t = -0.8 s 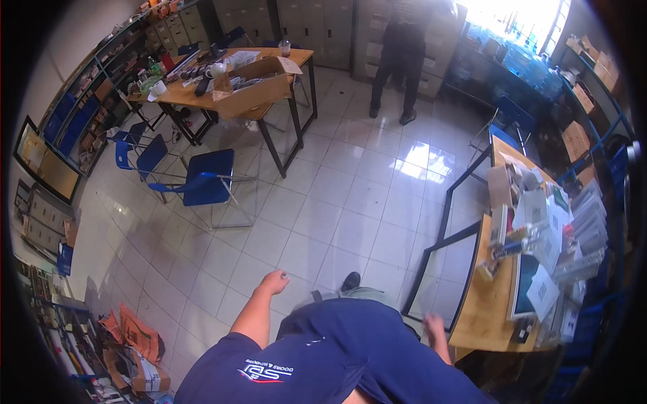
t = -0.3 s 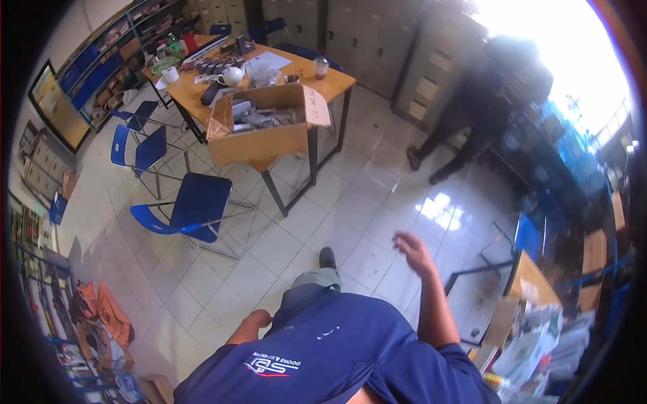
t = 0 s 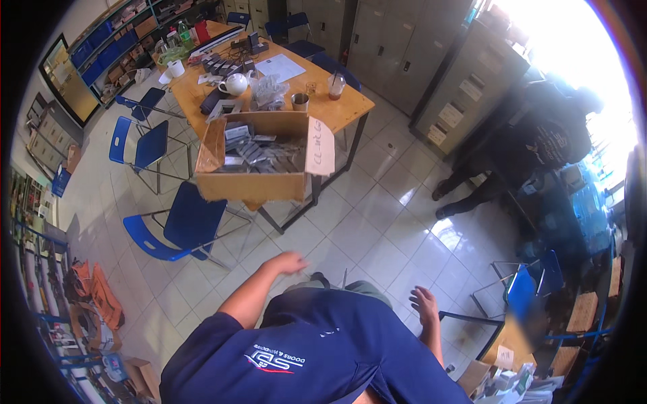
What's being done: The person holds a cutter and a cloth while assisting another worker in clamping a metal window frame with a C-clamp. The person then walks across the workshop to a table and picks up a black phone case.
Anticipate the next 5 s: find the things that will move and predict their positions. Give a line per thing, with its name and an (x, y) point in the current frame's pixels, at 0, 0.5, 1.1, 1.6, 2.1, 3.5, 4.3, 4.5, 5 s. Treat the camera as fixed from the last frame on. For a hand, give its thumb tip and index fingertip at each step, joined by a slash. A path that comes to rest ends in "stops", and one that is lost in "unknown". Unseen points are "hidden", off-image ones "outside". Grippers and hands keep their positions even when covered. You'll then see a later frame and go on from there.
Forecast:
left hand: (309, 265)/(299, 271) (379, 177)/(372, 176) (379, 153)/(382, 156) (361, 160)/(353, 160) (357, 165)/(352, 162) (343, 165)/(340, 163) (345, 165)/(347, 163) (350, 160)/(352, 158) (379, 133)/(375, 130)
right hand: (416, 291)/(415, 287) (436, 189)/(432, 191) (443, 208)/(440, 200) (423, 197)/(426, 194) (418, 215)/(418, 220) (417, 212)/(417, 215) (418, 217)/(415, 212) (424, 219)/(421, 208) (464, 186)/(466, 187)

